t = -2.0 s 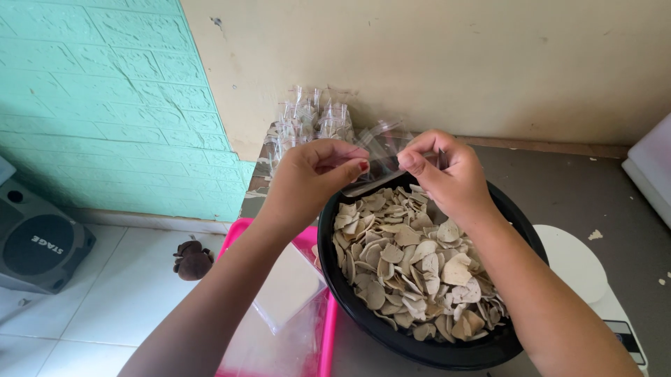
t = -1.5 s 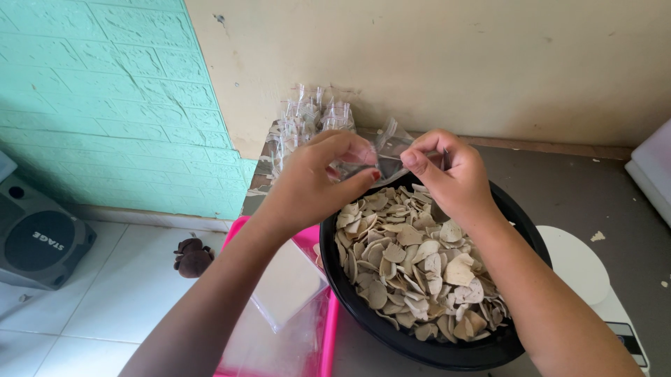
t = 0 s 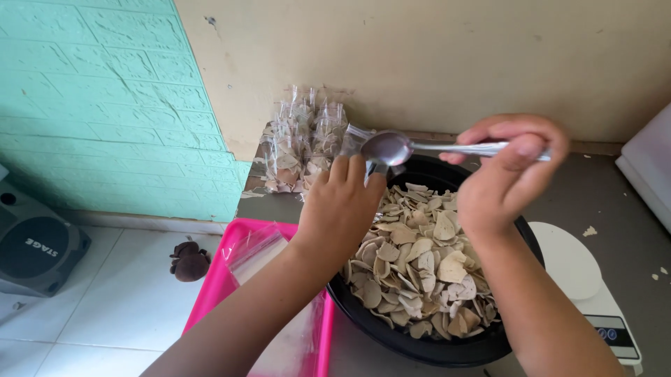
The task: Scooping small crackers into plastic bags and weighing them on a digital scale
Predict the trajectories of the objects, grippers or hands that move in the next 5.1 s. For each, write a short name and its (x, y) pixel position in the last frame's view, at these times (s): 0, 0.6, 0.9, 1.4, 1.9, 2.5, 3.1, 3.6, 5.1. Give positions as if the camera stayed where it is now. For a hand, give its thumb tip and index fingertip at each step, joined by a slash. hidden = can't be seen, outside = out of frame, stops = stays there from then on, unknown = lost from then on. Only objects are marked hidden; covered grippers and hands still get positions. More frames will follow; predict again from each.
small clear plastic bag: (359, 152) (371, 157) (379, 162) (393, 166) (386, 162) (373, 163) (372, 167) (372, 163) (372, 170)
metal spoon: (446, 149) (448, 153) (415, 161) (411, 159) (410, 145) (397, 143) (398, 159) (395, 160) (504, 220)
left hand: (362, 191)/(369, 184) (358, 194)/(365, 197) (370, 183)/(370, 189) (379, 173)/(380, 179) (356, 155)/(369, 154) (323, 155)/(352, 152) (325, 154)/(356, 156) (327, 153)/(358, 154) (331, 161)/(348, 168)
right hand: (534, 146)/(508, 130) (522, 121)/(497, 121) (453, 114)/(429, 126) (452, 116)/(429, 125) (489, 102)/(458, 106) (461, 115)/(432, 123) (461, 114)/(429, 132) (451, 116)/(424, 134) (539, 235)/(528, 226)

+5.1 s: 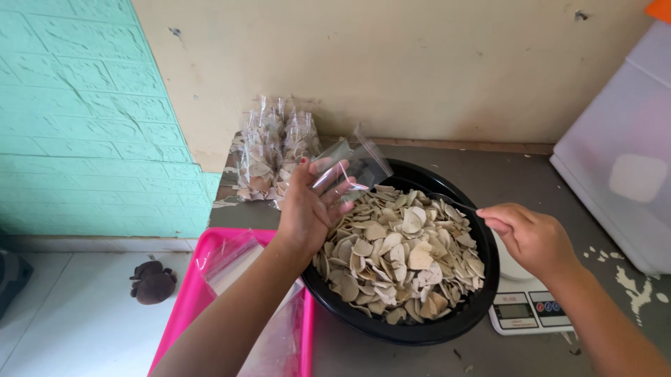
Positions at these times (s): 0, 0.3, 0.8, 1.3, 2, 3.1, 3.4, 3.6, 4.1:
metal spoon: (463, 212) (477, 217) (456, 214) (451, 219) (423, 200) (434, 173) (446, 135) (405, 134) (445, 165)
left hand: (307, 163)/(323, 169) (309, 163)/(317, 174) (305, 163)/(329, 165) (307, 163)/(330, 165) (305, 162)/(331, 162) stops
right hand: (492, 222)/(483, 215) (521, 220)/(501, 226) (508, 215)/(483, 223) (504, 203)/(477, 218) (471, 179)/(453, 191) (480, 155)/(463, 167) (505, 108)/(486, 124) (455, 108)/(437, 123) (491, 139)/(472, 157)

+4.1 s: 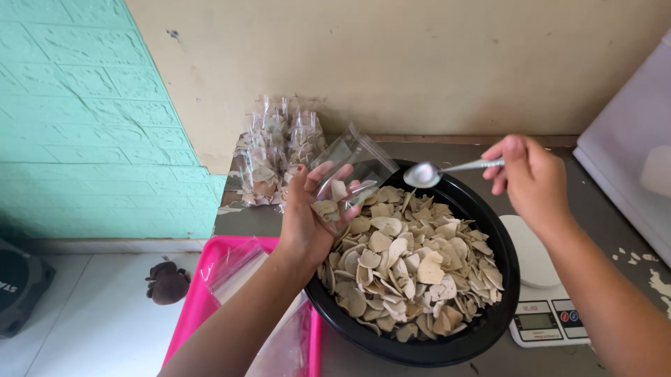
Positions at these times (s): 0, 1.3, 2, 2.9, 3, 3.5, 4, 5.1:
metal spoon: (457, 168) (457, 203) (456, 212) (446, 201) (449, 197) (436, 137) (404, 149) (418, 180)
right hand: (508, 139)/(486, 158) (491, 182)/(474, 199) (504, 187)/(481, 205) (496, 171)/(476, 189) (504, 165)/(484, 183) (502, 101)/(479, 125) (468, 121)/(436, 136) (451, 148)/(430, 163)

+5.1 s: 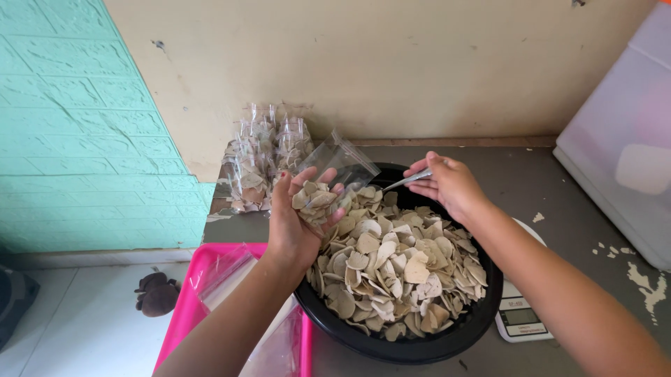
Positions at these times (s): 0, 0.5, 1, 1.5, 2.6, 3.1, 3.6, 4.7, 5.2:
metal spoon: (402, 182) (397, 183) (422, 174) (390, 136) (405, 204) (388, 204) (393, 207) (394, 200) (434, 166)
right hand: (432, 151)/(413, 166) (433, 155)/(417, 166) (467, 141)/(451, 154) (435, 87)/(416, 107) (429, 166)/(419, 187) (411, 171)/(401, 188) (417, 170)/(407, 190) (431, 163)/(418, 180) (482, 129)/(469, 146)

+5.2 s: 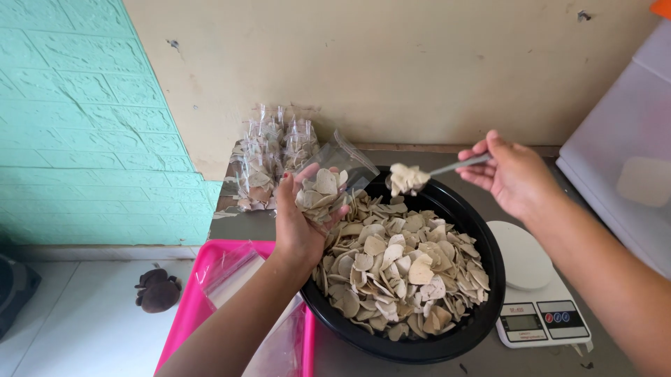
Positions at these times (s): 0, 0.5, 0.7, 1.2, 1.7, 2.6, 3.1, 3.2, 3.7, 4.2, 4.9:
small clear plastic bag: (332, 181) (339, 185) (329, 182) (317, 178) (318, 176) (319, 175) (318, 177) (317, 176) (321, 178) stops
metal spoon: (440, 171) (375, 147) (378, 123) (396, 167) (391, 181) (396, 193) (399, 198) (398, 198) (397, 200) (395, 195) (440, 131)
left hand: (289, 175)/(316, 166) (294, 170)/(327, 166) (283, 170)/(318, 163) (293, 180)/(305, 178) (291, 171)/(308, 167) (291, 173)/(308, 169) (291, 174)/(310, 169) (289, 170)/(307, 165) (296, 175)/(305, 164) (296, 174)/(305, 163) (300, 176)/(310, 165)
right hand: (488, 135)/(475, 152) (414, 91)/(399, 117) (429, 71)/(412, 88) (431, 130)/(414, 147) (423, 151)/(405, 168) (420, 159)/(408, 178) (416, 164)/(406, 184) (416, 164)/(407, 182) (415, 165)/(405, 183) (424, 161)/(412, 177) (487, 92)/(470, 109)

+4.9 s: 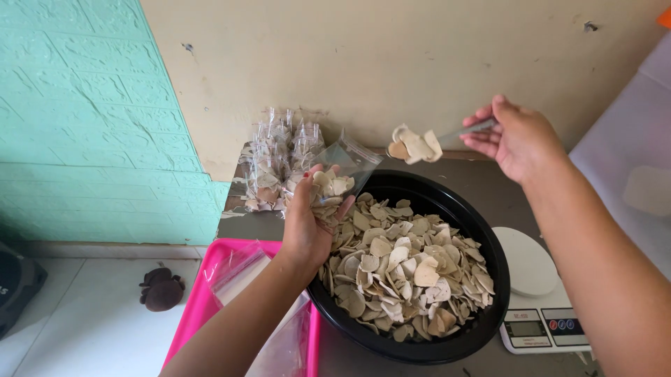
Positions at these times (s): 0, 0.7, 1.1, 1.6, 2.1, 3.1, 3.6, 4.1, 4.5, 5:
metal spoon: (449, 136) (383, 126) (400, 122) (383, 122) (422, 111) (407, 189) (416, 193) (406, 192) (400, 197) (400, 192)
left hand: (310, 177)/(319, 167) (302, 173)/(327, 159) (318, 180)/(326, 171) (316, 179)/(326, 167) (317, 180)/(324, 178) (289, 170)/(314, 162) stops
right hand: (495, 99)/(479, 115) (409, 62)/(396, 98) (427, 59)/(414, 90) (421, 76)/(403, 98) (495, 44)/(464, 71) (444, 152)/(427, 170) (445, 155)/(430, 173) (442, 156)/(425, 173) (427, 166)/(414, 180) (438, 163)/(425, 176)

